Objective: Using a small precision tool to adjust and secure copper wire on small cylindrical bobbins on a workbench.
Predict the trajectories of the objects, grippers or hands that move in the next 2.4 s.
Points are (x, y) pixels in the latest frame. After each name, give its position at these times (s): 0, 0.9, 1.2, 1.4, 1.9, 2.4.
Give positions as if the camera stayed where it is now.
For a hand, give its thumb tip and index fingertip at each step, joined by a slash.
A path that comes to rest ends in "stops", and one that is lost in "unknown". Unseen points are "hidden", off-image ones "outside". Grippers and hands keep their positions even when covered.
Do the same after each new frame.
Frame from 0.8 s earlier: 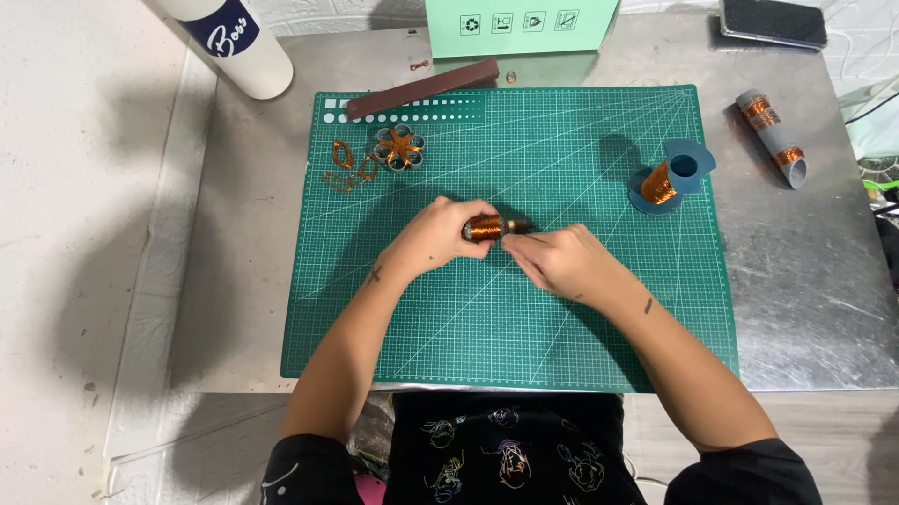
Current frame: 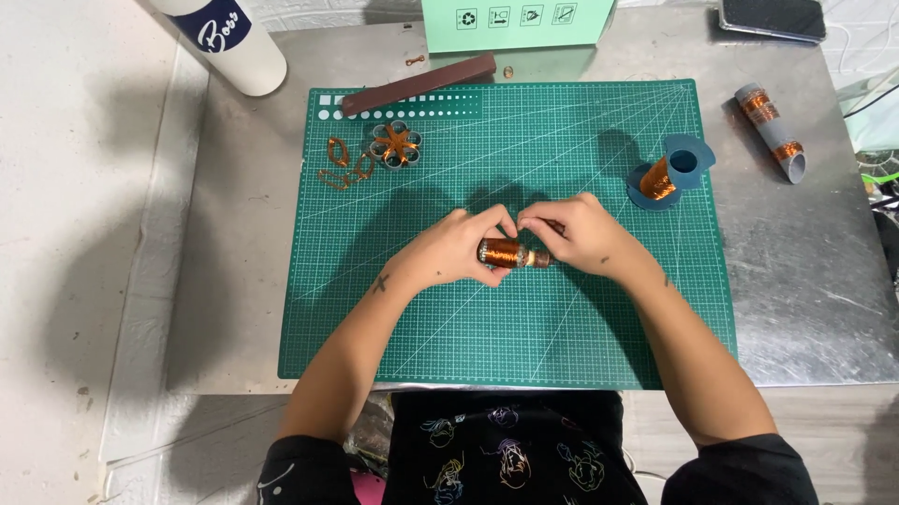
small cylindrical tool wound with copper wire: (510, 254) (490, 228) (502, 247) (507, 256) (477, 201) (494, 242)
blue spool of copper wire: (669, 173) (638, 203) (639, 203) (639, 203) (602, 207) (604, 210)
left hand: (501, 280)/(514, 242) (490, 251)/(495, 225) (496, 267)/(505, 236) (502, 279)/(522, 243) (484, 219)/(484, 189) (484, 262)/(493, 233)
right hand: (528, 221)/(515, 227) (518, 235)/(504, 234) (523, 219)/(508, 223) (534, 223)/(507, 225) (508, 249)/(491, 250) (516, 238)/(513, 248)

